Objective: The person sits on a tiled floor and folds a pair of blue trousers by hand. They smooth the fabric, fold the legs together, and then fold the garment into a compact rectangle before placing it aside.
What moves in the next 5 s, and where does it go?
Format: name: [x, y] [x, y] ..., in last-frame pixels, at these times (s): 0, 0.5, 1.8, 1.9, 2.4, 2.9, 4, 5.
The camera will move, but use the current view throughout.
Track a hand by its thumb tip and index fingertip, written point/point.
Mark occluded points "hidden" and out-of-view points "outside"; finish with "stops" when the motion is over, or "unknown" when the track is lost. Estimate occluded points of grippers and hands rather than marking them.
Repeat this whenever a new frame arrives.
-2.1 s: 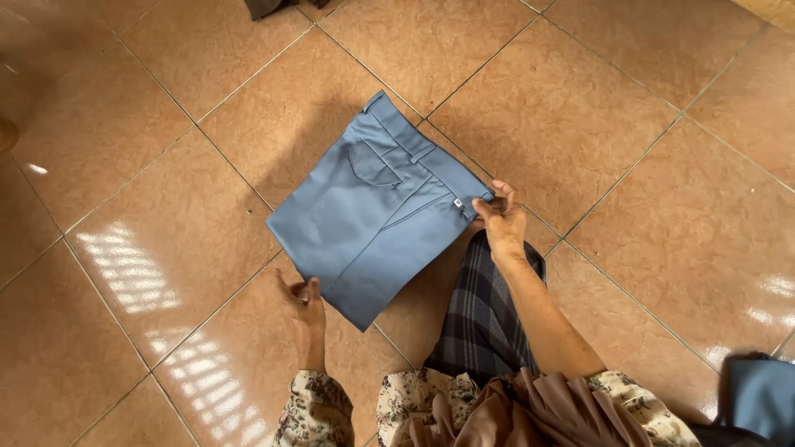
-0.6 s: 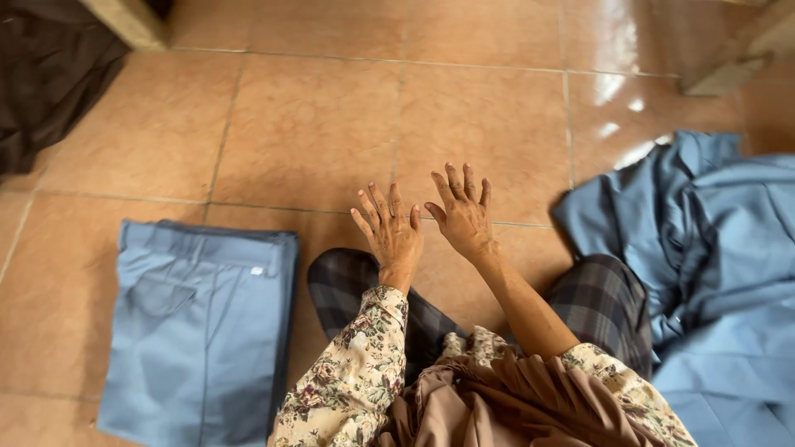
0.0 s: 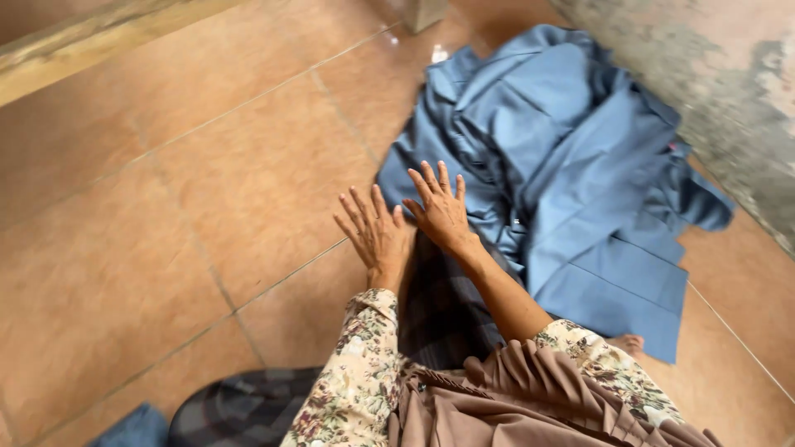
blue trousers: [590, 174] [590, 174] [532, 183] [528, 183] [529, 150] [515, 151] [499, 155] [471, 198]
left hand: [399, 209]/[373, 188] [536, 236]/[529, 206] [468, 192]/[448, 185] [477, 196]/[449, 182] [456, 186]/[429, 183] [388, 216]/[375, 212] [314, 229]/[317, 211] [264, 284]/[272, 284]
right hand: [404, 202]/[410, 171] [558, 160]/[591, 143] [608, 191]/[621, 178] [590, 190]/[600, 182] [492, 148]/[485, 135] [441, 216]/[427, 180] [376, 127]/[378, 131] [313, 304]/[307, 272]

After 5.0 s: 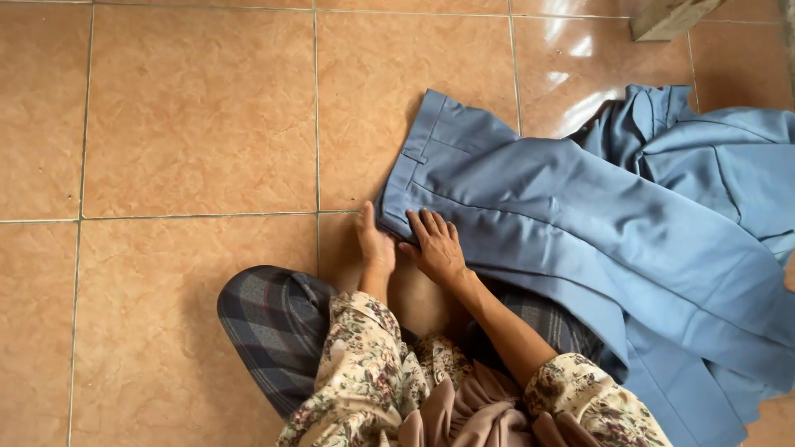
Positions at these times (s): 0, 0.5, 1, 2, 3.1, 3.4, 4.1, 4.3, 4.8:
blue trousers: [596, 236] [558, 230] [463, 185] [348, 166] [291, 177] [298, 172] [294, 192] [293, 191] [304, 185]
left hand: [368, 200]/[371, 204] [363, 167]/[353, 171] [219, 185]/[204, 185] [239, 209]/[227, 205] [327, 215]/[324, 204] [286, 196]/[284, 189] [295, 254]/[300, 254] [298, 258]/[302, 253] [296, 241]/[299, 240]
right hand: [401, 245]/[410, 212] [424, 241]/[413, 202] [386, 241]/[360, 208] [374, 251]/[367, 217] [518, 159]/[538, 148] [534, 128]/[541, 123] [527, 223]/[547, 217] [524, 222]/[545, 206] [558, 181]/[573, 166]

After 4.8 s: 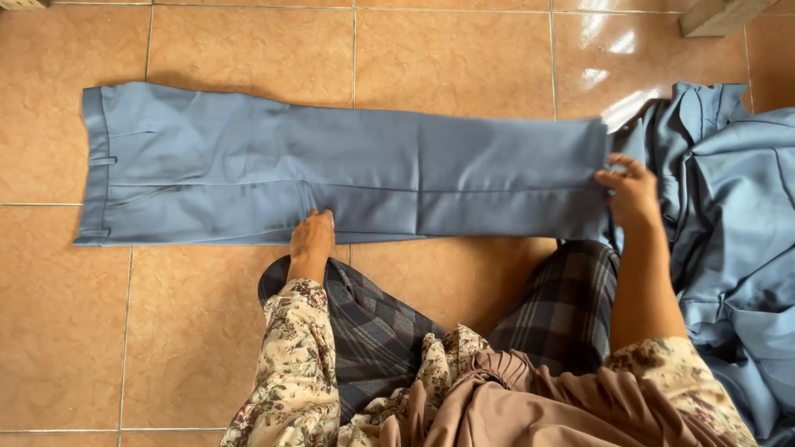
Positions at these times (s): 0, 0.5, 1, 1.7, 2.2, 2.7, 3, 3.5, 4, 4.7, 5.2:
blue trousers: [338, 174] [339, 174] [338, 183] [378, 179] [346, 189] [345, 181] [345, 180] [369, 186] [438, 184] [411, 184] [412, 181]
left hand: [328, 229]/[330, 228] [327, 221]/[322, 218] [352, 242]/[346, 236] [446, 264]/[450, 218] [502, 292]/[506, 278] [377, 200]/[359, 186] [367, 215]/[359, 193] [377, 222]/[361, 197] [490, 244]/[497, 219] [343, 203]/[333, 201] [364, 223]/[339, 221]
right hand: [596, 175]/[612, 160] [561, 199]/[585, 177] [555, 190]/[593, 174] [630, 155]/[631, 125] [416, 183]/[419, 148] [505, 202]/[510, 183] [501, 212]/[515, 190] [525, 189]/[526, 174] [517, 159]/[525, 127] [441, 214]/[444, 193] [438, 264]/[454, 215]

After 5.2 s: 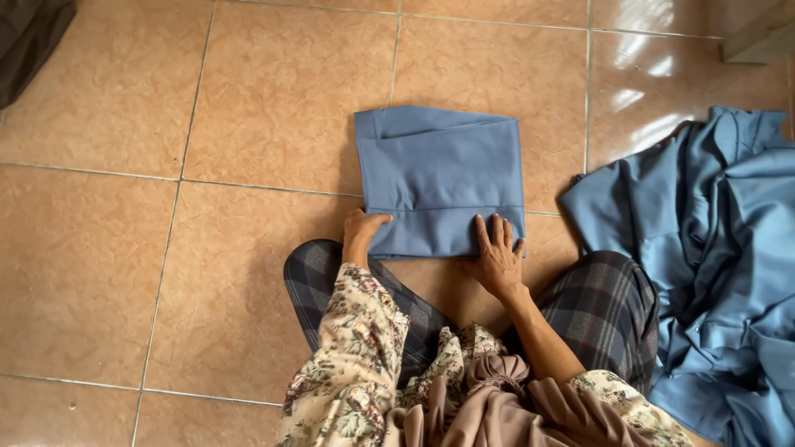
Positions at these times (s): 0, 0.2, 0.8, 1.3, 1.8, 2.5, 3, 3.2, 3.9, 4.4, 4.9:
blue trousers: [441, 184] [442, 187] [422, 183] [430, 184] [442, 208] [333, 184] [215, 280] [222, 280] [204, 271] stops
left hand: [390, 220]/[365, 217] [409, 209]/[385, 210] [474, 169]/[446, 136] [457, 251]/[451, 261] [458, 261]/[445, 261] [277, 240]/[266, 227] [228, 345]/[202, 355] [239, 344]/[213, 356] [205, 283]/[166, 272] [272, 218]/[243, 197] [386, 187]/[370, 158]
right hand: [459, 266]/[479, 220] [475, 269]/[483, 217] [474, 240]/[479, 225] [477, 241]/[483, 229] [494, 188]/[502, 190] [388, 99]/[399, 96] [271, 229]/[291, 208] [279, 232]/[299, 208] [252, 233]/[244, 197] [306, 203]/[306, 163] [424, 182]/[441, 148]

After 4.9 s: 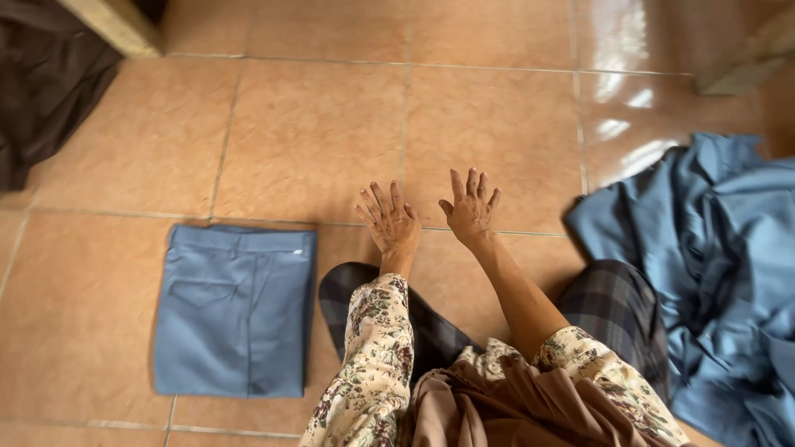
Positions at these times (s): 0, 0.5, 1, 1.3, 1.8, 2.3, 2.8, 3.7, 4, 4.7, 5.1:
left hand: [405, 208]/[390, 182] [538, 207]/[533, 182] [729, 335]/[736, 302] [720, 400]/[751, 368] [737, 395]/[747, 360] [670, 330]/[667, 309] [653, 379]/[630, 361] outside [673, 207]/[641, 191] [660, 186]/[649, 177] [622, 248]/[601, 242]
right hand: [440, 203]/[454, 171] [567, 209]/[593, 184] outside outside outside outside outside outside outside [757, 320]/[740, 297] outside

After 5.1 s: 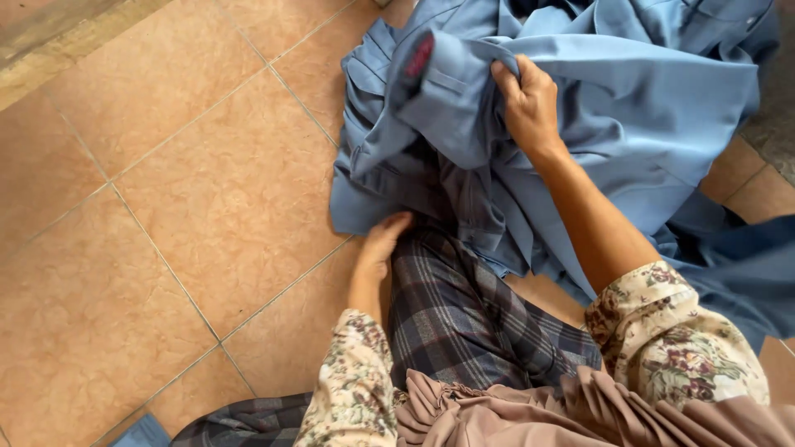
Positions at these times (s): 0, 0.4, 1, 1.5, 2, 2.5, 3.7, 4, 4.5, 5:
blue trousers: [584, 130] [550, 108] [476, 195] [390, 232] [344, 242] [311, 243] [149, 346] [161, 332] [135, 358] [163, 339]
left hand: [410, 212]/[402, 210] [411, 193]/[416, 192] [295, 229]/[317, 237] [221, 272]/[263, 252] [230, 286]/[256, 294] [173, 311]/[176, 316] [124, 414]/[145, 415] [208, 333]/[233, 340] [194, 363]/[244, 342] [222, 338]/[239, 326]
right hand: [498, 65]/[500, 78] outside [352, 218]/[344, 185] [292, 248]/[282, 227] [287, 313]/[270, 285] [333, 292]/[305, 266] [307, 327]/[268, 308] [293, 301]/[273, 298] [271, 262]/[253, 263] [315, 294]/[298, 292]

